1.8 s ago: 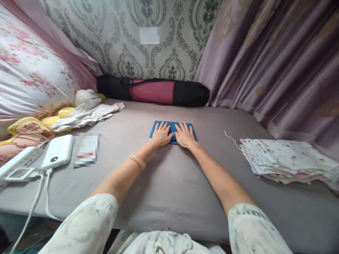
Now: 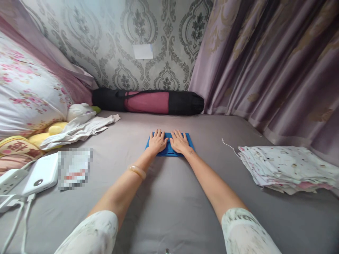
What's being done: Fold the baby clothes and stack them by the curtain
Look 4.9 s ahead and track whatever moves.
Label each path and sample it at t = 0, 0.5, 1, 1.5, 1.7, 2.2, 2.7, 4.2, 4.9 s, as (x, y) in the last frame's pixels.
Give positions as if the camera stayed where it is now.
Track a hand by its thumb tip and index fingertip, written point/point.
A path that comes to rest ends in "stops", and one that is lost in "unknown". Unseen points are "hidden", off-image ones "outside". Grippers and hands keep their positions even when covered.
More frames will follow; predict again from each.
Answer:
left hand: (167, 138)/(164, 132) (165, 139)/(160, 132) (160, 139)/(155, 133) (160, 144)/(155, 137) (159, 144)/(154, 137) (160, 145)/(156, 137) (154, 142)/(152, 134) (161, 145)/(160, 138) (160, 147)/(160, 140)
right hand: (171, 139)/(172, 133) (175, 139)/(177, 133) (180, 139)/(183, 134) (178, 143)/(182, 136) (174, 147)/(177, 140) (165, 143)/(167, 136) (160, 139)/(162, 132) (166, 140)/(167, 133) (174, 140)/(176, 134)

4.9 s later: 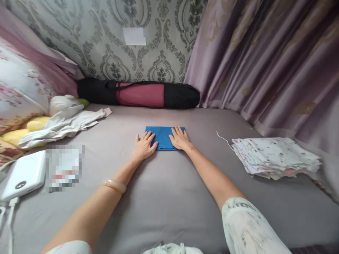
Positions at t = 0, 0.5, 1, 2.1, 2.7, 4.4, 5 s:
blue folded baby garment: (166, 138) (166, 138) (167, 139) (170, 139) (245, 133) (286, 153) (284, 153)
left hand: (157, 142)/(156, 135) (157, 142)/(156, 135) (145, 133)/(141, 137) (159, 131)/(152, 130) (220, 123)/(212, 123) (273, 157)/(260, 154) (274, 160)/(260, 154)
right hand: (170, 135)/(172, 128) (175, 136)/(180, 129) (187, 134)/(189, 138) (186, 133)/(189, 135) (259, 123)/(255, 127) (298, 149)/(300, 149) (297, 149)/(297, 149)

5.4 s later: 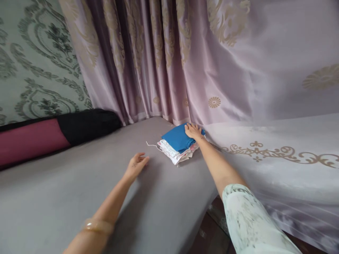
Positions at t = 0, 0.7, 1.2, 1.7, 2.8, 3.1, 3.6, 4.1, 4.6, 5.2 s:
left hand: (151, 156)/(146, 154) (45, 201)/(46, 199) (47, 200)/(45, 199) (47, 200)/(47, 199) (47, 199)/(47, 197) outside/(1, 217) unknown
right hand: (186, 126)/(187, 125) (170, 133)/(171, 129) (166, 135)/(166, 130) (162, 146)/(161, 138) (76, 186)/(73, 182) (76, 187)/(74, 182) (75, 187)/(74, 182) (75, 187)/(73, 182) (76, 186)/(73, 182) (74, 184)/(70, 175)

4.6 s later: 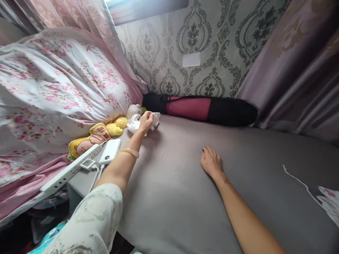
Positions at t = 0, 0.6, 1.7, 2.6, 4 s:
white long-sleeved baby shirt: (143, 123) (170, 136) (211, 156) stops
left hand: (153, 114)/(154, 116) (199, 137)/(196, 135) (212, 152)/(214, 149) (208, 146)/(209, 145) (196, 139)/(193, 141)
right hand: (204, 154)/(202, 149) (205, 152)/(204, 144) (252, 150)/(252, 150) (223, 151)/(220, 150) (232, 161)/(235, 163)

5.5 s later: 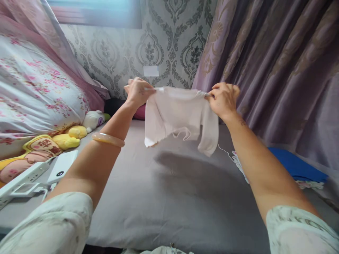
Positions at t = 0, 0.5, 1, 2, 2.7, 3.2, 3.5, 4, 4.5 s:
white long-sleeved baby shirt: (179, 114) (178, 125) (179, 134) (178, 119) (170, 161) (170, 177) (170, 175) (169, 164) (169, 161)
left hand: (156, 91)/(154, 91) (155, 102)/(153, 101) (161, 105)/(158, 104) (158, 93)/(159, 94) (144, 103)/(142, 106) (155, 138)/(154, 139) (155, 138)/(154, 140) (156, 132)/(155, 134) (157, 132)/(157, 133)
right hand: (205, 94)/(205, 97) (201, 117)/(202, 117) (202, 114)/(203, 115) (202, 96)/(202, 99) (205, 111)/(204, 113) (188, 142)/(188, 143) (186, 142)/(187, 142) (184, 137)/(185, 138) (183, 135)/(183, 135)

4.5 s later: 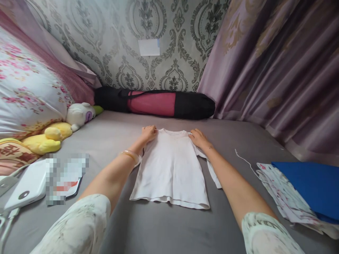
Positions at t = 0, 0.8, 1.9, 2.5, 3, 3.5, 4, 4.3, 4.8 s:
left hand: (157, 131)/(157, 131) (162, 130)/(159, 129) (193, 144)/(195, 141) (193, 144)/(196, 140) (193, 144)/(195, 140) (197, 146)/(196, 141) (194, 147)/(195, 140) (197, 148)/(196, 140) (198, 148)/(196, 141)
right hand: (189, 135)/(189, 134) (185, 133)/(186, 132) (228, 160)/(223, 157) (241, 164)/(233, 161) (239, 160)/(236, 157) (241, 161)/(237, 156) (193, 144)/(195, 139) (206, 151)/(211, 147) (225, 160)/(228, 154)

